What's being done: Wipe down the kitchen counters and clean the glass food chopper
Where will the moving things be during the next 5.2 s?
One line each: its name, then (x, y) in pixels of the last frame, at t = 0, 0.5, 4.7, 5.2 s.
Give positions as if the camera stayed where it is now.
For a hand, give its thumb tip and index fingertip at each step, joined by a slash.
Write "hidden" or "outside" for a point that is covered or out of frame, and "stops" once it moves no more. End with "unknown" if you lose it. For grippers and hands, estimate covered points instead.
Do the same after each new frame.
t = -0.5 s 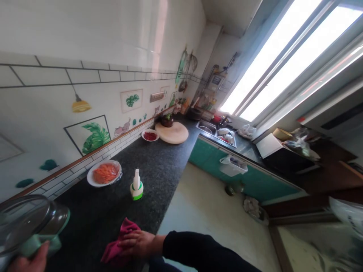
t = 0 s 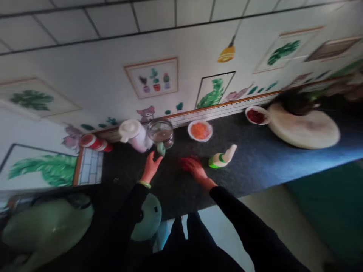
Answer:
pink cleaning cloth: (189, 162) hidden (200, 173) (199, 149)
green and white spray bottle: (221, 159) (221, 159) hidden (189, 216)

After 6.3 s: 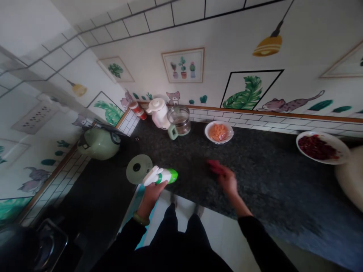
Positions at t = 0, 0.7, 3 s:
pink cleaning cloth: (214, 166) (221, 181) hidden
green and white spray bottle: (161, 176) (173, 149) (197, 145)
left hand: (166, 180)/(163, 174) (173, 154)/(174, 144) (160, 164)/(162, 154)
right hand: (230, 175)/(226, 166) (220, 194)/(219, 182) (183, 172)/(185, 168)

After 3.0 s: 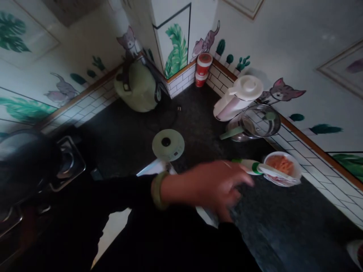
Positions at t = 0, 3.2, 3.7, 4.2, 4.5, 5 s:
pink cleaning cloth: hidden (181, 156) (199, 151) (179, 146) (197, 160) (172, 124)
round green appliance base: (168, 144) (187, 120) (190, 118) (194, 117) stops
left hand: (225, 189)/(233, 178) (178, 119)/(176, 113) unknown
right hand: (211, 177)/(212, 171) (188, 160)/(184, 159) (193, 158)/(194, 152) (182, 153)/(180, 148) (190, 168)/(193, 161) (169, 132)/(166, 127)

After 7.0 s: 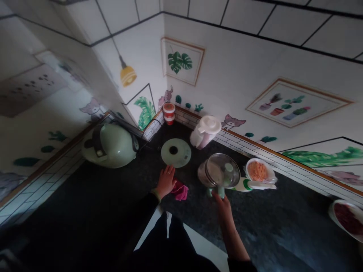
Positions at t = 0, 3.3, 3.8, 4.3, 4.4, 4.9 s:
glass chopper jug with green handle: (218, 173) (167, 130) stops
left hand: (174, 180)/(176, 169) (153, 146)/(155, 144) (165, 150)/(163, 148) (165, 154)/(160, 151) (164, 155)/(159, 152) (168, 170)/(168, 167)
right hand: (213, 191)/(213, 192) (186, 150)/(186, 149) unknown

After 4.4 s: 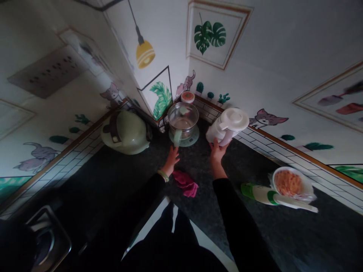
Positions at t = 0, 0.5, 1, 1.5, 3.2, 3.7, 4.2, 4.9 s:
pink cleaning cloth: (186, 183) (186, 183) (208, 145) (196, 163) (183, 186) (240, 233) (210, 222) (242, 244)
left hand: (177, 148)/(172, 144) (179, 163)/(179, 160) (165, 184)/(166, 176) (178, 177)/(177, 167) (150, 208)/(142, 189) (150, 204)/(142, 187) (150, 200)/(141, 184) (153, 196)/(151, 183)
right hand: (216, 139)/(231, 138) (203, 161)/(209, 150) (202, 157)/(197, 153) (203, 169)/(199, 164) (182, 191)/(181, 183) (243, 243)/(241, 229) (211, 231)/(207, 223) (227, 242)/(226, 232)

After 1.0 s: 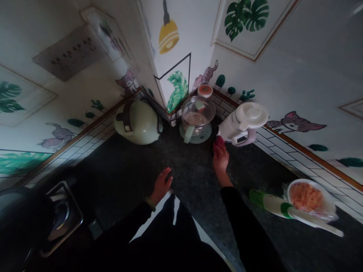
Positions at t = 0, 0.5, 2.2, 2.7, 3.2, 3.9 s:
pink cleaning cloth: (220, 144) (205, 161) (188, 181) (242, 236) (212, 220) (242, 246)
left hand: (171, 177)/(172, 169) (184, 172)/(185, 162) (154, 197)/(148, 178) (154, 194)/(148, 177) (155, 190)/(147, 174) (158, 187)/(157, 174)
right hand: (211, 155)/(207, 151) (212, 167)/(208, 162) (187, 186)/(186, 179) (244, 246)/(244, 232) (212, 228)/(209, 220) (226, 242)/(227, 233)

